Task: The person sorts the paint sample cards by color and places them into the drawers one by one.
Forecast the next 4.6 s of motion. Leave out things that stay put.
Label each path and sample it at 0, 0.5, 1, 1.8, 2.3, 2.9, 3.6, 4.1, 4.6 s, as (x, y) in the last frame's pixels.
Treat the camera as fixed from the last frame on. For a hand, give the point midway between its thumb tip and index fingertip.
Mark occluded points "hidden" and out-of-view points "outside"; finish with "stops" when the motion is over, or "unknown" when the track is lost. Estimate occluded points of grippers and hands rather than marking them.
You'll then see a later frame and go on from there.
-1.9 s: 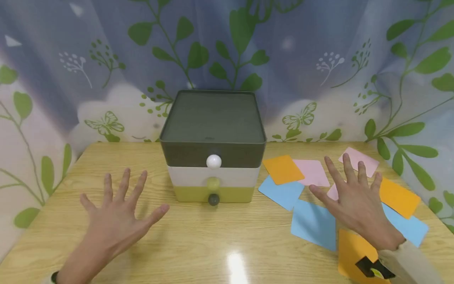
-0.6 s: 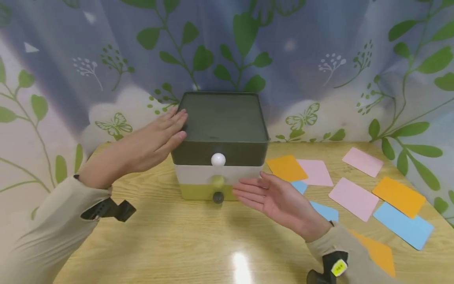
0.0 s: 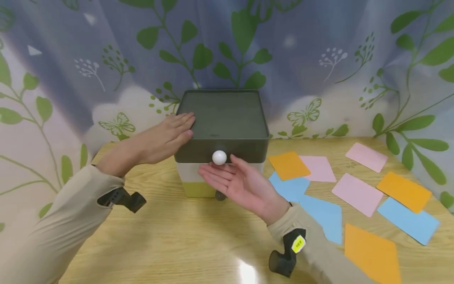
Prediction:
dark green drawer with white knob: (221, 151) (220, 151) (220, 154) (217, 170) (215, 187) (216, 188) (219, 182) stops
right hand: (220, 157) (216, 154) (215, 158) (211, 191) (207, 225) (210, 229) (214, 216) stops

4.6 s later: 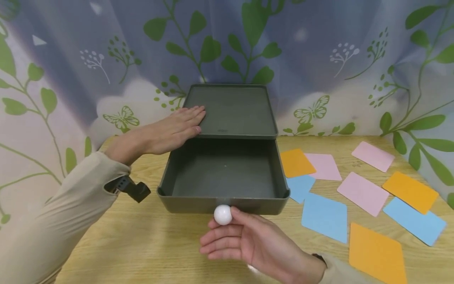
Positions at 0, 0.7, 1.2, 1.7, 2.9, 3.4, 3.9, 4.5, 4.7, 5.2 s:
orange paint sample card: (377, 252) (377, 252) (377, 252) (377, 252) (377, 263) (362, 237) (349, 214) (310, 176) (278, 170) (220, 178)
right hand: (220, 215) (248, 228) (316, 196) (351, 192) (363, 242) unknown

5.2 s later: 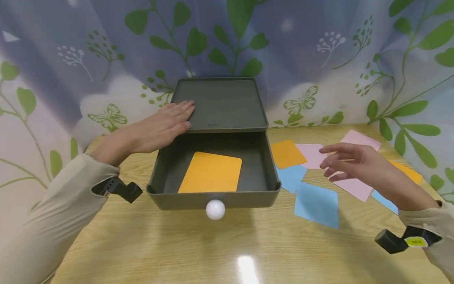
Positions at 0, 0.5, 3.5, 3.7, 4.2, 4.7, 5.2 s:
orange paint sample card: (407, 172) (393, 174) (314, 173) (315, 166) (275, 159) (228, 172) (228, 172)
right hand: (318, 159) (391, 180) (327, 166) (330, 160) (295, 152) (292, 148) (289, 160)

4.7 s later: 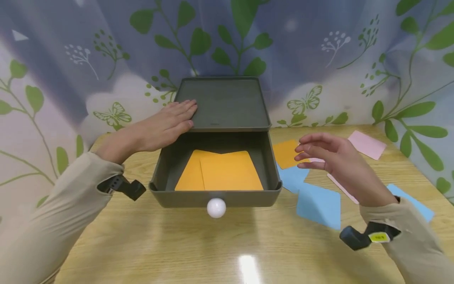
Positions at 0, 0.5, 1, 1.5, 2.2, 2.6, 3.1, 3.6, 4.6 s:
orange paint sample card: (287, 154) (287, 153) (287, 157) (291, 153) (299, 146) (302, 145) (303, 149) (303, 154) (250, 167)
right hand: (294, 148) (292, 160) (289, 162) (302, 152) (316, 147) (322, 146) (328, 149) (328, 151) (277, 152)

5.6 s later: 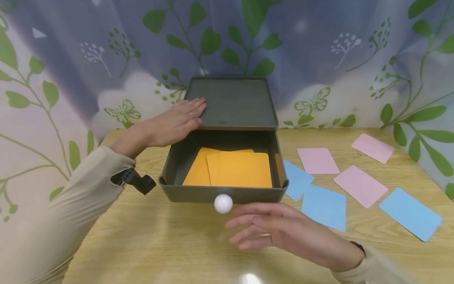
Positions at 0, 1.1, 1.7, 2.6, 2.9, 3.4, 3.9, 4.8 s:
dark green drawer with white knob: (223, 168) (225, 160) (228, 143) (228, 138) stops
white drawer with yellow-green knob: hidden hidden (212, 162) (212, 162) (228, 160) (227, 163) (228, 177) (225, 188)
right hand: (243, 213) (231, 188) (231, 159) (235, 170) (232, 163) (230, 168) (229, 199) (225, 235)

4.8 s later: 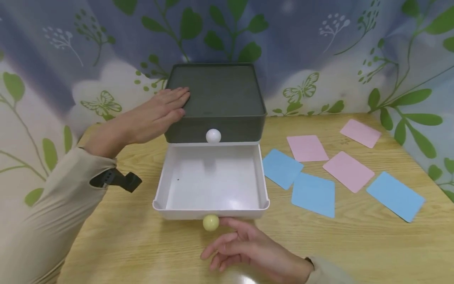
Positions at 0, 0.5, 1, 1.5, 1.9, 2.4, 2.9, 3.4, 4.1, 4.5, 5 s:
blue paint sample card: (314, 194) (314, 194) (312, 195) (314, 198) (316, 203) (305, 217) (301, 217) (311, 182) (305, 166) (297, 164) (276, 170)
right hand: (213, 232) (236, 243) (301, 192) (307, 188) (314, 189) (312, 191) (306, 202) (323, 174) (324, 160) (318, 157) (298, 161)

